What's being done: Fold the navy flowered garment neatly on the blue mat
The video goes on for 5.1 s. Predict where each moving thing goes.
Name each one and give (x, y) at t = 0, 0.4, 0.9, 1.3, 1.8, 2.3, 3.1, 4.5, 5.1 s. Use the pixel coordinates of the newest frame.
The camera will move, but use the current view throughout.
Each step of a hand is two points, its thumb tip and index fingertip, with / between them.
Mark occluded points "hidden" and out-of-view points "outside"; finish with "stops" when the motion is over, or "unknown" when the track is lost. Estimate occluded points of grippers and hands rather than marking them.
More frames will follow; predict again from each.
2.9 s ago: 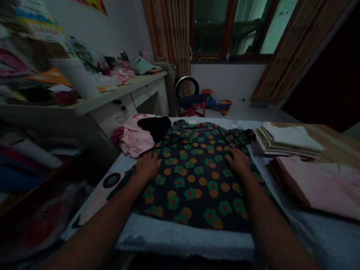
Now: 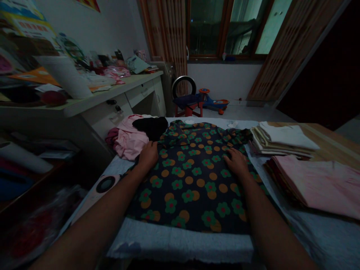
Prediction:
left hand: (156, 151)/(158, 145) (160, 146)/(158, 145) (163, 153)/(161, 150) (164, 153)/(165, 150) (160, 148)/(159, 140) (165, 156)/(167, 153) (155, 170)/(157, 161) (133, 216)/(147, 209) (128, 218)/(136, 216)
right hand: (225, 156)/(226, 150) (225, 156)/(226, 150) (225, 156)/(226, 150) (224, 155)/(226, 150) (225, 156)/(226, 150) (225, 156)/(226, 151) (225, 156)/(226, 149) (196, 232)/(194, 223) (196, 228)/(196, 231)

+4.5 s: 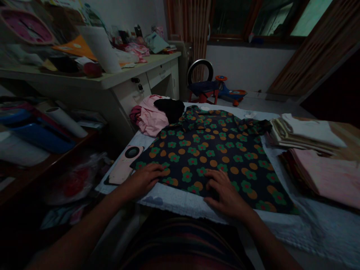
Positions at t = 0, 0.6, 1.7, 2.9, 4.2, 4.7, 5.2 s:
left hand: (156, 178)/(167, 175) (152, 179)/(158, 179) (153, 150)/(155, 143) (140, 158)/(143, 158) (163, 168)/(173, 166) (178, 182)/(187, 182) (177, 186)/(183, 187)
right hand: (208, 198)/(208, 191) (209, 195)/(208, 198) (208, 184)/(202, 172) (208, 184)/(202, 172) (208, 184)/(202, 172) (203, 184)/(196, 179) (216, 184)/(209, 182)

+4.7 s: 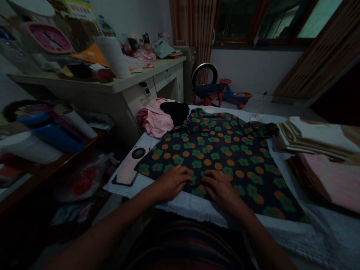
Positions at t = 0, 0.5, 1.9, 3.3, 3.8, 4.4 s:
left hand: (183, 184)/(192, 184) (181, 187)/(188, 189) (217, 190)/(219, 195) (182, 146)/(179, 137) (179, 142)/(173, 135) (174, 153)/(172, 143)
right hand: (208, 187)/(201, 182) (221, 187)/(214, 185) (251, 192)/(246, 185) (247, 181)/(247, 170) (247, 181)/(247, 171) (251, 183)/(252, 172)

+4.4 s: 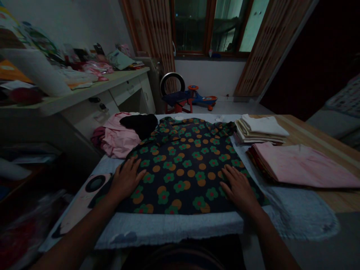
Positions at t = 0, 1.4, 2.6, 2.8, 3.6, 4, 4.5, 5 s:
navy flowered garment: (183, 160) (181, 163) (182, 153) (183, 150) stops
left hand: (143, 171)/(140, 160) (138, 207)/(144, 204) (130, 179)/(137, 173) (138, 161)/(142, 158) (142, 156)/(143, 157) (150, 160)/(152, 155) (152, 153)/(149, 157) (155, 153)/(151, 155)
right hand: (222, 182)/(222, 170) (246, 206)/(236, 202) (245, 171)/(237, 167) (241, 161)/(235, 160) (239, 159)/(235, 155) (235, 158)/(233, 156) (236, 156)/(234, 155) (238, 155)/(235, 153)

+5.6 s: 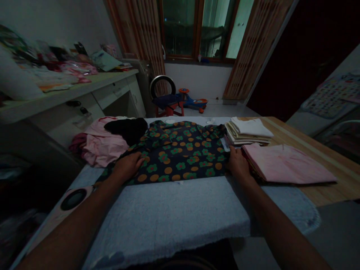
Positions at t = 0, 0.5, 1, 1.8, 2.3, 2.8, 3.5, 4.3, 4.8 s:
navy flowered garment: (175, 151) (176, 152) (176, 152) (176, 152) (176, 152) (177, 152) (177, 151) (177, 165) (177, 166)
left hand: (144, 159)/(141, 161) (143, 158)/(141, 158) (172, 184)/(175, 169) (127, 185)/(139, 173) (130, 181)/(137, 171) (129, 182)/(139, 174) (127, 177)/(135, 170) (114, 205)/(127, 192) (104, 206)/(121, 192)
right hand: (230, 162)/(229, 149) (230, 161)/(229, 152) (206, 168)/(207, 158) (223, 177)/(215, 171) (223, 173)/(217, 169) (225, 170)/(219, 166) (227, 167)/(218, 163) (237, 180)/(226, 174) (243, 187)/(229, 179)

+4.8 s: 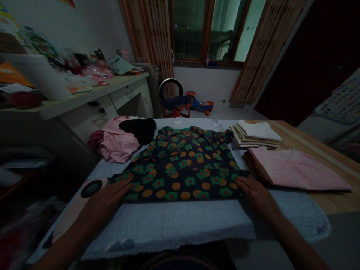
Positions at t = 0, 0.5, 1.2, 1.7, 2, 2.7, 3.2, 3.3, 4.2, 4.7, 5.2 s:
left hand: (117, 197)/(131, 186) (111, 197)/(126, 186) (106, 206)/(122, 190) (121, 176)/(126, 168) (124, 172)/(122, 173) (120, 173)/(120, 173) (128, 174)/(131, 172) (143, 182)/(148, 178) (145, 182)/(146, 171) (164, 157)/(165, 146) (152, 150)/(156, 144)
right hand: (249, 189)/(234, 181) (250, 195)/(234, 183) (225, 182)/(226, 170) (215, 178)/(215, 169) (215, 177)/(215, 168) (215, 177)/(214, 168) (216, 177)/(215, 168) (216, 178)/(214, 170) (226, 176)/(224, 168) (193, 154)/(192, 150) (194, 154)/(192, 149)

